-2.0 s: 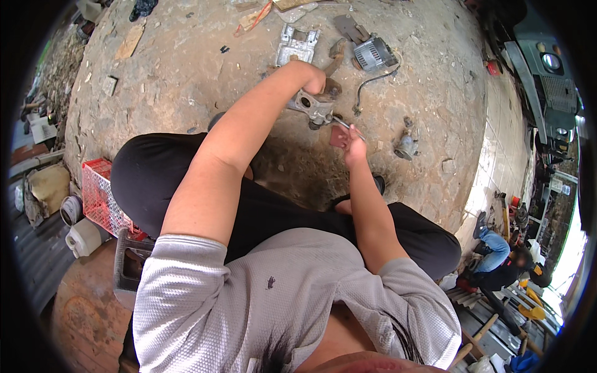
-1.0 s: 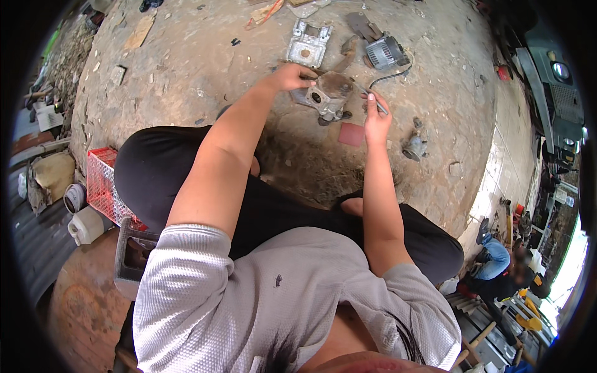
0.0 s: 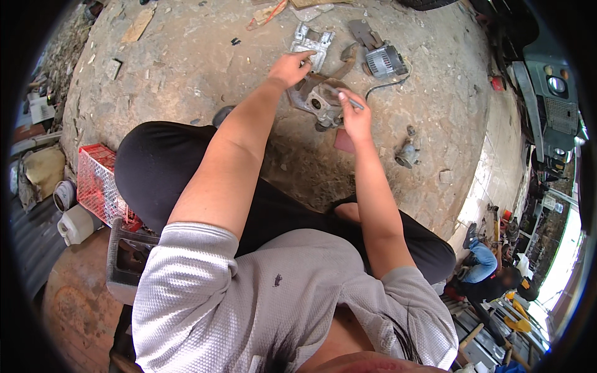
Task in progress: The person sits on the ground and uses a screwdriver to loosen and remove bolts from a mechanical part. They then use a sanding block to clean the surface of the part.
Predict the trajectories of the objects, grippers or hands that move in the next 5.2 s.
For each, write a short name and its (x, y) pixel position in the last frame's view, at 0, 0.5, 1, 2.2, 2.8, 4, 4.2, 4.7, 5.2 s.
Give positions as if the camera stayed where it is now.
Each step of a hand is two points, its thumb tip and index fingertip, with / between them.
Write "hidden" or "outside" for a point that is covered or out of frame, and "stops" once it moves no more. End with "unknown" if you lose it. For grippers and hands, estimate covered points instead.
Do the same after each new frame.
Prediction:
slim metal screwdriver: (346, 98) (349, 97) (342, 100) (371, 100) (365, 135) (369, 150) (369, 150) (369, 150) hidden
metal gearbox with dark lever arm: (321, 104) (321, 105) (320, 106) (322, 107) (323, 108) (299, 103) (317, 106) (324, 131) (330, 127)
rusty triangular metal bracket: (314, 87) (314, 87) (314, 87) (314, 87) (314, 87) (305, 84) (312, 83) (314, 91) (323, 97)
left hand: (310, 63)/(314, 52) (309, 62)/(314, 52) (307, 62)/(312, 52) (305, 71)/(307, 63) (329, 82)/(334, 74) (314, 102)/(290, 71) (325, 99)/(292, 80) (311, 114)/(313, 125) (325, 109)/(306, 97)
right hand: (339, 95)/(340, 91) (339, 96)/(339, 92) (340, 97)/(341, 94) (374, 99)/(371, 97) (369, 136)/(365, 135) (322, 112)/(314, 117) (348, 106)/(343, 107) (345, 99)/(346, 93) (333, 91)/(331, 91)

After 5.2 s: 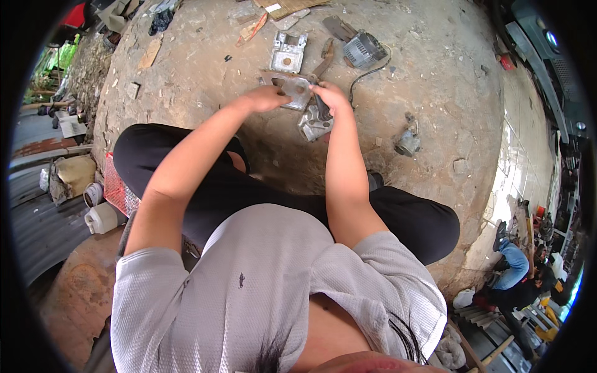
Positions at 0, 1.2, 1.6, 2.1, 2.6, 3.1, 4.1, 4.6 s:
slim metal screwdriver: hidden (348, 130) (349, 129) (352, 132) (351, 132) (350, 130) (321, 110) (332, 115)
metal gearbox with dark lever arm: (315, 121) (319, 125) (304, 125) (294, 140) (294, 137) stops
left hand: (295, 101)/(282, 95) (319, 87)/(317, 93) (311, 96)/(306, 98) (308, 128)/(307, 126) (312, 115)/(315, 108) stops
right hand: (310, 86)/(312, 87) (341, 143)/(354, 143) (338, 146)/(352, 140) (342, 149)/(357, 145) (340, 144)/(356, 143) (353, 142)/(363, 143) (341, 126)/(339, 116) (348, 130)/(345, 121)

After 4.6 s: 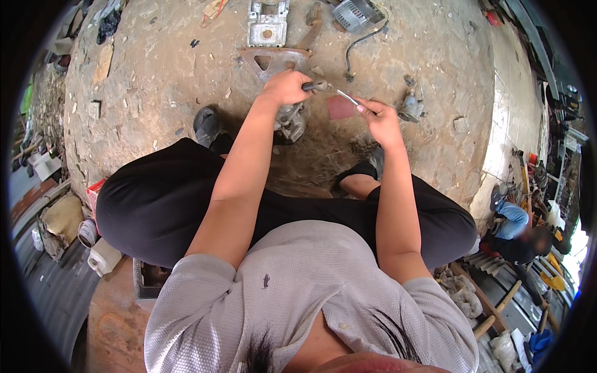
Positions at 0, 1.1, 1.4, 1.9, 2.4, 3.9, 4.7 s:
slim metal screwdriver: (351, 100) (331, 96) (352, 108) (345, 92) (371, 120) (317, 111) (378, 109)
metal gearbox with dark lever arm: (291, 120) (292, 120) (291, 118) (291, 123) (286, 115) (297, 140) (339, 115)
left hand: (309, 94)/(311, 85) (310, 92)/(311, 85) (309, 92)/(310, 83) (311, 97)/(313, 90) (328, 120)/(335, 117) (295, 97)/(298, 92) (322, 108)/(326, 98)
right hand: (359, 108)/(354, 98) (335, 104)/(331, 99) (355, 110)/(356, 105) (357, 101)/(357, 95) (383, 124)/(379, 120) (328, 120)/(323, 113) (376, 119)/(379, 120)

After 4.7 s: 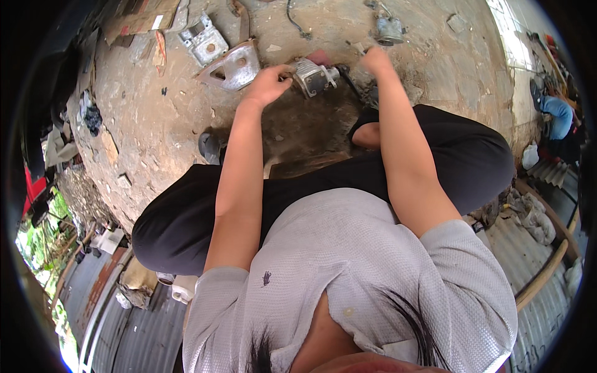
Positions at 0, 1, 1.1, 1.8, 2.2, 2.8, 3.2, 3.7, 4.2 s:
slim metal screwdriver: (356, 48) (331, 50) (316, 51) (330, 67) (336, 79) (340, 75) (349, 68) (353, 75) hidden
metal gearbox with dark lever arm: (312, 77) (298, 78) (290, 82) (310, 87) stops
left hand: (291, 81)/(292, 69) (294, 102)/(289, 88) (286, 109)/(279, 94) (313, 94)/(308, 74) (317, 94)/(310, 73) (307, 98)/(301, 69) stops
right hand: (359, 59)/(364, 58) (334, 77)/(336, 66) (326, 73)/(323, 62) (334, 82)/(342, 68) (347, 80)/(346, 73) (353, 74)/(351, 69) (359, 68)/(356, 64) (360, 69)/(358, 65) (328, 88)/(321, 73)

